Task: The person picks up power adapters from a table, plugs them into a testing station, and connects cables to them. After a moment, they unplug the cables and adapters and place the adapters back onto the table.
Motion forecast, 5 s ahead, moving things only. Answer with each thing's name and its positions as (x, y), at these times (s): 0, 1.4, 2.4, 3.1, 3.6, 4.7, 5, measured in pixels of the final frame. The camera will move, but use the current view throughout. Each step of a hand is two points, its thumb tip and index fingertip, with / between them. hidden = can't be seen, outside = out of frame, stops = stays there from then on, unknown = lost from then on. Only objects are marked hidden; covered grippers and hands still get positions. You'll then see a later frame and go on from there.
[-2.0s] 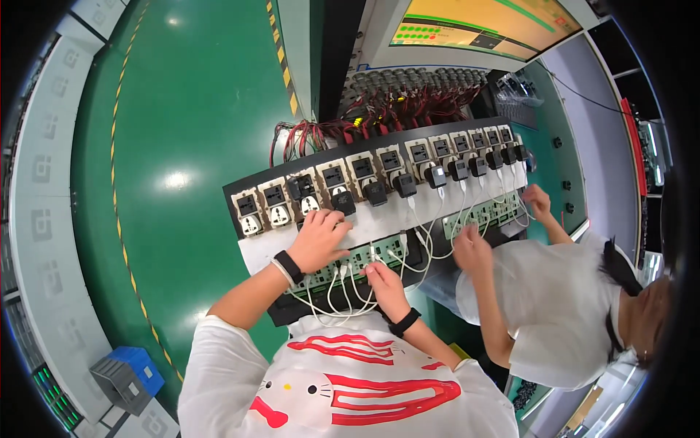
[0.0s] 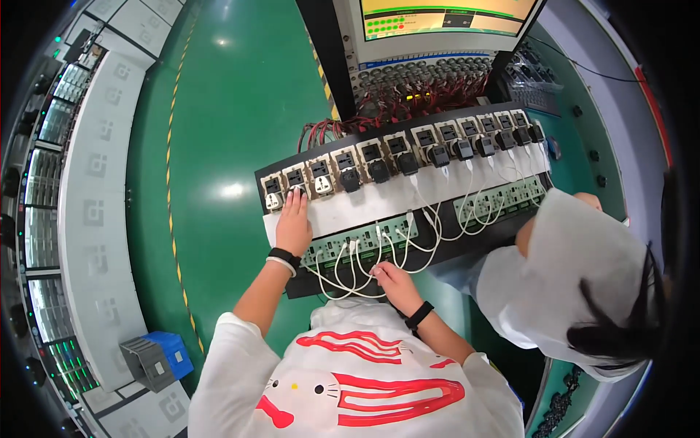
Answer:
black power adapter: hidden hidden hidden (343, 305) (274, 196) (272, 205) (272, 205)
white USB cable: (331, 287) (331, 287) (331, 287) (331, 287) (331, 287) (331, 287) (320, 297)
left hand: (300, 218)/(305, 195) (471, 362)/(478, 352) (405, 349)/(399, 345) (349, 301)/(346, 293) (274, 189)/(269, 193) (288, 224)/(281, 210) (324, 302)/(319, 297)
right hand: (377, 271)/(374, 271) (541, 362)/(540, 360) (528, 353)/(529, 353) (385, 310)/(370, 316) (387, 311)/(380, 315) (345, 288)/(339, 283) (341, 305)/(333, 305)

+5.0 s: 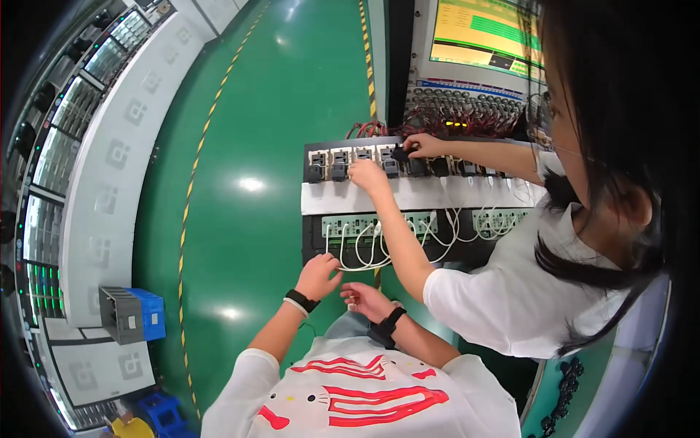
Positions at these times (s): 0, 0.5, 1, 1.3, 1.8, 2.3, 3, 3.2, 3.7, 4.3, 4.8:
white USB cable: (337, 266) (315, 285) (290, 226) (303, 227) (318, 205) (322, 200) (321, 198) (320, 196) (299, 218) (297, 224) (297, 224)
white USB cable: (352, 267) (352, 267) (352, 267) (352, 267) (352, 267) (352, 267) (352, 267) (352, 267) (352, 267) (350, 240) (304, 191)
left hand: (338, 274)/(334, 269) (316, 285)/(308, 286) (293, 218)/(296, 227) (302, 232)/(303, 234) (327, 176)/(330, 171) (326, 177)/(329, 171) (325, 178)/(329, 173) (325, 179)/(329, 172) (325, 177)/(328, 172) (324, 174)/(327, 168) (352, 179)/(355, 171)
right hand: (352, 283)/(343, 283) (373, 252)/(366, 253) (343, 229)/(331, 224) (324, 210)/(317, 210) (326, 201)/(320, 203) (328, 204)/(323, 207) (328, 203)/(322, 208) (326, 202)/(319, 206) (322, 210)/(322, 211) (371, 262)/(366, 262) (355, 192)/(342, 197)

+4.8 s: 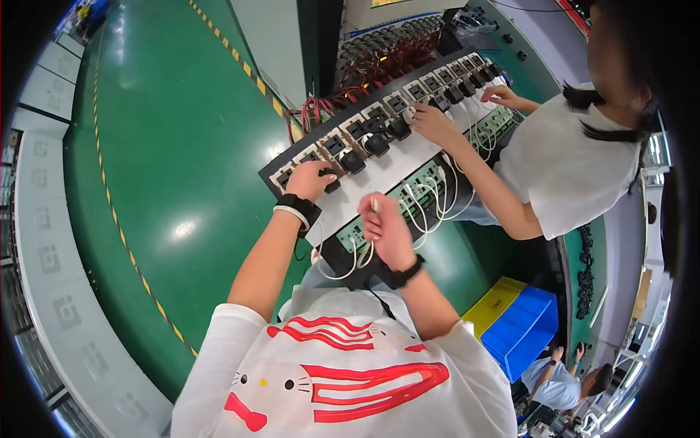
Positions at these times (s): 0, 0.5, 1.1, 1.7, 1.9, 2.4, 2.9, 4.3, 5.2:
white USB cable: (367, 250) (342, 247) (337, 252) (331, 245) (329, 255) stops
white USB cable: (420, 240) (420, 240) (420, 240) (420, 240) (420, 240) (440, 220) (447, 202) (411, 212) (417, 235)
left hand: (333, 179)/(326, 168) (330, 179)/(325, 169) (329, 181)/(326, 170) (326, 177)/(323, 167) (327, 177)/(323, 163) (349, 159)/(338, 146) (392, 215)/(409, 192) (382, 215)/(385, 219) (380, 209)/(381, 206)
right hand: (381, 201)/(366, 213) (341, 199)/(336, 208) (337, 200)/(334, 208) (347, 213)/(340, 218) (393, 254)/(386, 252) (445, 202)/(439, 195) (456, 176)/(447, 181) (456, 182)/(446, 173) (465, 209)/(457, 201)

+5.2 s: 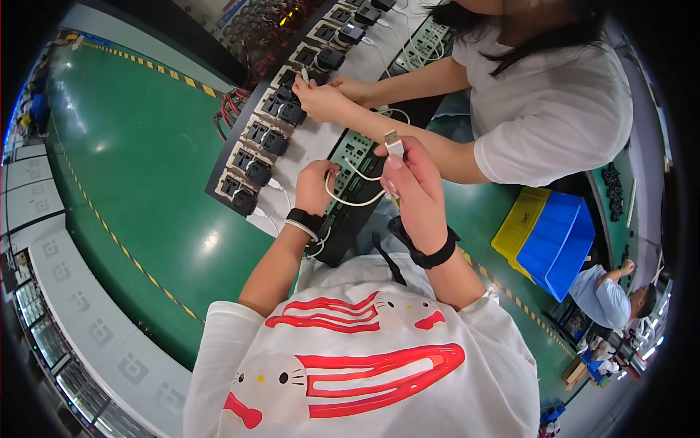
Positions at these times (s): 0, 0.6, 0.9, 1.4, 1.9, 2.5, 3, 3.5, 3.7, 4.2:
white USB cable: (355, 203) (358, 219) (329, 207) (326, 204) (332, 204) (330, 191) stops
white USB cable: (400, 163) (400, 163) (400, 163) (400, 163) (400, 163) (384, 158) (338, 111) (363, 164) (357, 164) (359, 169)
left hand: (333, 173)/(334, 170) (325, 173)/(330, 168) (275, 137)/(269, 126) (281, 143)/(276, 130) (283, 142)/(279, 129) (285, 133)/(276, 121) (298, 113)/(286, 115) (299, 116)/(286, 112) stops
right hand: (392, 156)/(379, 149) (373, 159)/(360, 164) (316, 155)/(310, 161) (298, 154)/(297, 156) (299, 154)/(306, 149) (388, 146)/(383, 139) (315, 138)/(305, 121) (322, 125)/(320, 133) (314, 125)/(317, 121) (317, 125)/(317, 125)

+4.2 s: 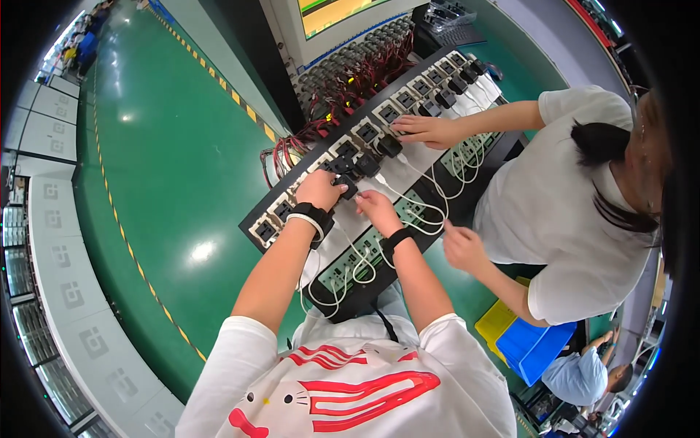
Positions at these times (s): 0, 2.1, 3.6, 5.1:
left hand: (344, 190)/(333, 180) (277, 320)/(275, 311) (457, 274)/(450, 271) (572, 215)/(578, 201)
right hand: (357, 199)/(356, 198) (371, 257)/(385, 254) (457, 354)/(452, 354) (576, 218)/(578, 212)

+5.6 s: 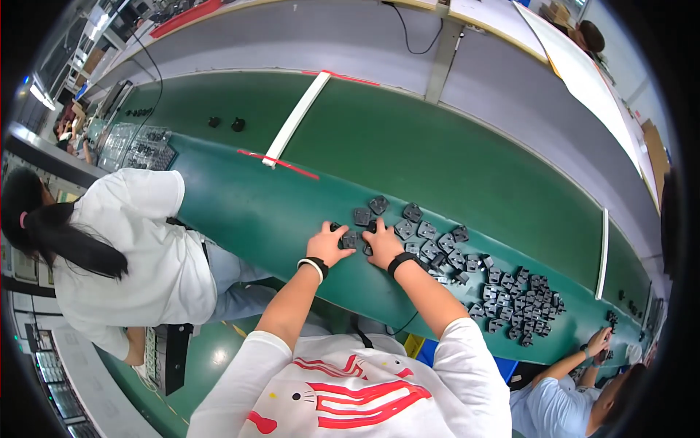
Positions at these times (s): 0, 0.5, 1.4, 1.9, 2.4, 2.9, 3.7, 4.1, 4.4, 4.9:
bunch of black power adapters: (343, 237) (294, 307) (236, 414) (224, 407) (192, 381) (147, 368) (139, 361) (139, 362) (140, 364) (137, 358)
black power adapter: (373, 229) (367, 253) (225, 431) (206, 409) (171, 378) (126, 354) (133, 322) (139, 280) (137, 288) (121, 303)
left hand: (351, 252)/(344, 229) (271, 300)/(296, 293) (223, 421)/(224, 404) (217, 416)/(215, 399) (180, 391)/(185, 373) (141, 373)/(141, 359) (131, 363)/(133, 352) (132, 366)/(134, 353) (134, 370)/(134, 357) (131, 366)/(132, 351)
right hand: (373, 259)/(366, 237) (365, 263)/(369, 244) (225, 425)/(226, 418) (203, 400)/(209, 402) (170, 372)/(176, 374) (128, 346)/(130, 346) (135, 313)/(137, 314) (143, 283)/(141, 272) (143, 291)/(137, 279) (136, 337)/(128, 321)

